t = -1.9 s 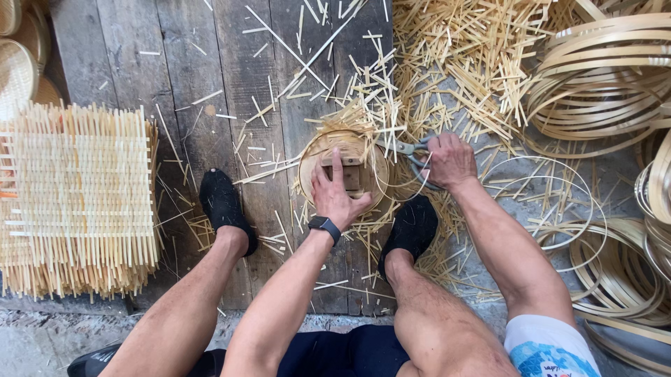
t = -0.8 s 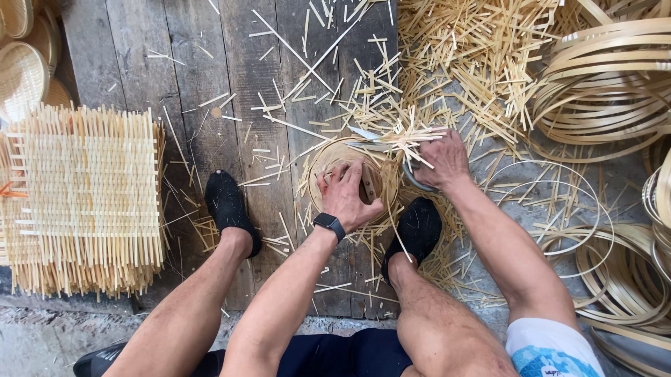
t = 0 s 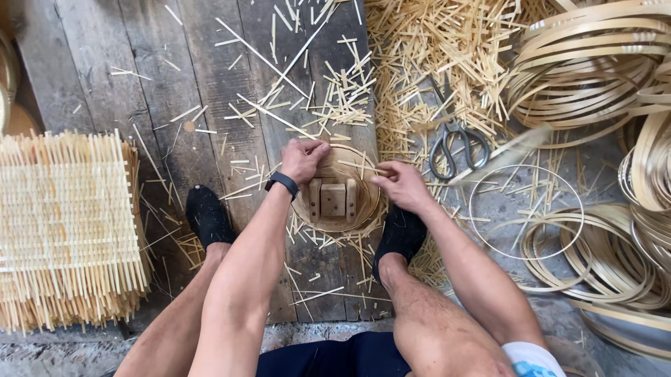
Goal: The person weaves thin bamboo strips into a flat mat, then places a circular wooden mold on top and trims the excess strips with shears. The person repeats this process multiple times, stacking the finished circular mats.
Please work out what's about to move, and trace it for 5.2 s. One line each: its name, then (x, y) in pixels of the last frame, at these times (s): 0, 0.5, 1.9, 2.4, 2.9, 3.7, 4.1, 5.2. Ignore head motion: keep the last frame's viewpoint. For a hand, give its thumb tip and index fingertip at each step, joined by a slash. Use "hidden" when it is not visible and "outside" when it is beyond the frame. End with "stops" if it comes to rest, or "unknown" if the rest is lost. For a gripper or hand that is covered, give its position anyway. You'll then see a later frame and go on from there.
round wooden mold with handle: (335, 193) (340, 190) (330, 175) (364, 174) (382, 179) (377, 181) (324, 172) hidden
woven bamboo mat: (335, 188) (339, 188) (326, 178) (351, 167) (299, 177) outside stops
woven bamboo mat: (63, 218) (63, 218) (63, 218) (63, 218) (63, 218) (63, 218) (63, 218) (310, 178)
left hand: (328, 147)/(324, 144) (327, 139)/(321, 135) (320, 211)/(323, 209) (346, 188)/(336, 161) (256, 163)/(268, 161) (341, 160)/(351, 173) (274, 167)/(267, 160) (318, 241)/(325, 219)
right hand: (378, 178)/(382, 168) (383, 167)/(386, 163) (368, 192)/(369, 194) (361, 184)/(357, 172) (409, 191)/(388, 179) (402, 190)/(379, 173) (362, 181)/(355, 180) (368, 175)/(365, 164)

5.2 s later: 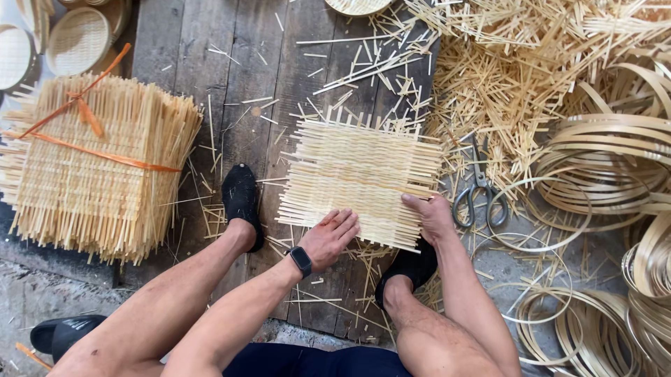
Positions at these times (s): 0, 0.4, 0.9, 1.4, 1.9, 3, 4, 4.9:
thin bamboo hoop: (539, 214) (539, 214) (539, 214) (538, 197) (491, 190) (366, 187) stops
left hand: (345, 241)/(358, 222) (344, 220)/(348, 177) (341, 225)/(365, 188) (348, 228)/(369, 186) (381, 146)/(404, 156) (293, 142)/(315, 150) (323, 172)/(318, 165) (324, 173)/(320, 168)
right hand: (407, 194)/(404, 185) (402, 198)/(403, 186) (403, 193)/(406, 184) (482, 208)/(487, 208) (543, 242)/(527, 234) (457, 198)/(430, 212) (411, 183)/(416, 178) (413, 185)/(418, 180)

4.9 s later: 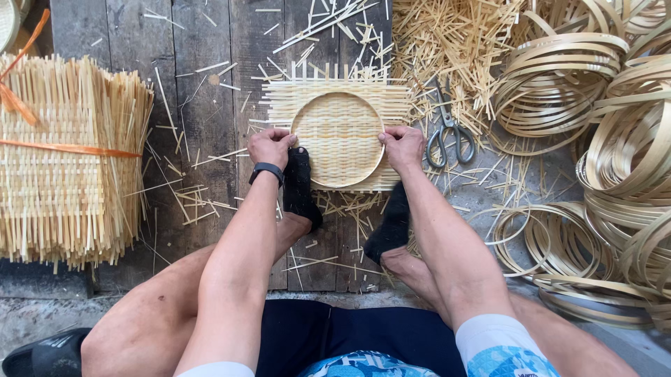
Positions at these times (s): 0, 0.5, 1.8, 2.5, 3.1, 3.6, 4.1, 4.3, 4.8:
large metal shears: (447, 121) (447, 121) (447, 121) (447, 121) (447, 121) (447, 121) (439, 128) (434, 132) (431, 146)
round wooden mold with handle: hidden hidden hidden hidden hidden (347, 141) (338, 141) (335, 139) (335, 130)
woven bamboo mat: (337, 134) (335, 134) (338, 137) (336, 143) (330, 148) (348, 132) (340, 141) (335, 139) (335, 133)
thin bamboo hoop: (337, 139) (333, 139) (339, 121) (339, 121) (331, 135) hidden hidden hidden hidden
left hand: (293, 138)/(287, 134) (305, 123)/(298, 114) (333, 93)/(325, 103) (305, 104)/(290, 96) (297, 116)/(295, 123) (343, 122)/(339, 99) (318, 174)/(314, 147) (363, 150)/(304, 124) (355, 156)/(330, 107)
right hand: (381, 135)/(385, 129) (349, 150)/(364, 118) (361, 87)/(353, 104) (311, 92)/(317, 102) (309, 91)/(327, 103) (505, 138)/(514, 133) (432, 161)/(452, 143) (429, 166)/(447, 150) (416, 160)/(420, 164)

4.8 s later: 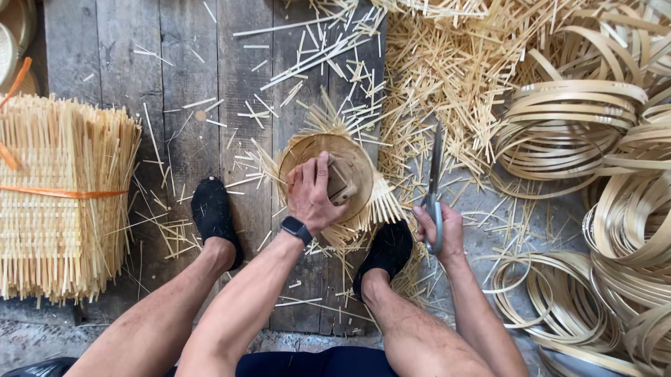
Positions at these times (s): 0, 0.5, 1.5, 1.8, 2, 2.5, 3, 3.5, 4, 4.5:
large metal shears: (432, 196) (379, 194) (398, 178) (391, 173) (399, 180) (396, 177) (391, 174) (385, 167) (382, 170) (382, 173)
round wooden mold with handle: (328, 178) (329, 182) (340, 187) (342, 188) (337, 185) (337, 186) (337, 189) (336, 186) (343, 190) (339, 192)
woven bamboo mat: (328, 180) (329, 185) (340, 189) (342, 190) (336, 187) (335, 187) (335, 189) (335, 184) (341, 187) (339, 190)
left hand: (350, 202)/(324, 153) (348, 201)/(324, 154) (355, 213)/(353, 167) (353, 217)/(358, 171) (357, 198)/(316, 157) (362, 199)/(336, 157) (359, 216)/(351, 169) (348, 209)/(323, 160) (339, 221)/(344, 170) (325, 221)/(350, 175)
right hand: (415, 210)/(420, 212) (366, 211)/(375, 220) (416, 186)/(422, 184) (406, 184)/(417, 181) (416, 187)/(424, 184) (409, 188)/(420, 178) (403, 186)/(420, 178) (391, 186)/(415, 169) (402, 181)/(415, 178) (394, 183)/(412, 173)

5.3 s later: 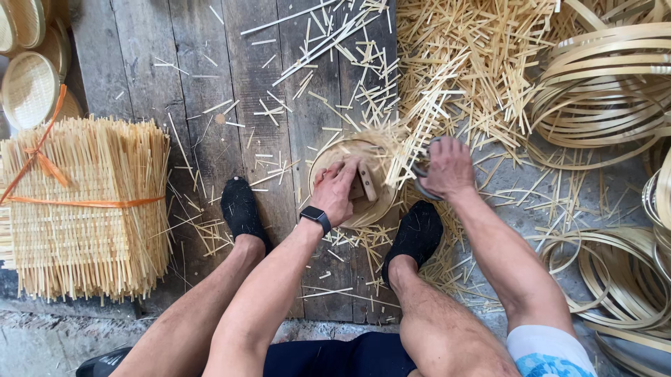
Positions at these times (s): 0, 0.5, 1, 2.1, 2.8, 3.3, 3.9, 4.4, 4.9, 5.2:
large metal shears: (417, 170) (397, 157) (398, 157) (467, 138) stops
round wooden mold with handle: (353, 182) (352, 182) (349, 183) (363, 192) (358, 191) (358, 171) (359, 172) (358, 173) (368, 173) (390, 180)
woven bamboo mat: (353, 182) (352, 182) (349, 183) (363, 190) (358, 188) (359, 173) (358, 173) (349, 168) (360, 161) (331, 193)
left hand: (342, 200)/(358, 156) (372, 205)/(364, 171) (362, 214)/(370, 180) (369, 150)/(365, 145) (320, 174)/(318, 171) (319, 183)/(326, 187) (335, 204)/(337, 198) (324, 197)/(316, 178) (331, 169)/(339, 157) (290, 176)/(295, 178)
right hand: (423, 162)/(437, 154) (421, 167)/(435, 154) (430, 157)/(432, 152) (397, 182)/(402, 182) (396, 189)/(400, 189) (397, 193)/(393, 195) (391, 195)/(391, 198) (378, 203)/(408, 159) (371, 190)/(395, 167) (412, 190)/(408, 169)

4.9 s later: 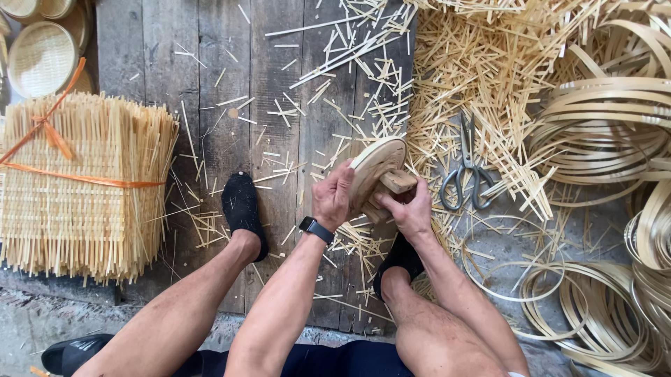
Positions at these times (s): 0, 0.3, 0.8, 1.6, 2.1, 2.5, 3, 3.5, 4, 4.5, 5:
large metal shears: (468, 163) (468, 163) (468, 163) (468, 163) (484, 157) (485, 162) (313, 164) (185, 180) (276, 158) (400, 192) (530, 228)
round wooden mold with handle: (381, 180) (401, 189) (405, 193) (347, 183) stops
woven bamboo mat: (372, 168) (335, 196) outside stops
orange plastic tie: (43, 121) (43, 121) (43, 121) (43, 121) (52, 132) (65, 125) (55, 129) (42, 138) (77, 135) (82, 120) (143, 74)
left hand: (345, 172)/(351, 162) (297, 175)/(299, 177) (322, 121)/(321, 116) (166, 146)/(139, 139) (110, 182)/(101, 196) (121, 174)/(118, 179) (129, 176)/(131, 179) (109, 179)/(110, 185) outside (58, 135)/(25, 121) (136, 83)/(141, 90)
right hand: (379, 197)/(402, 179) (419, 202)/(416, 182) (424, 206)/(424, 186) (434, 196)/(423, 194) (477, 192)/(496, 190) (471, 194)/(481, 191) (334, 180)/(335, 141) (216, 179)/(213, 161) (292, 170)/(310, 157) unknown

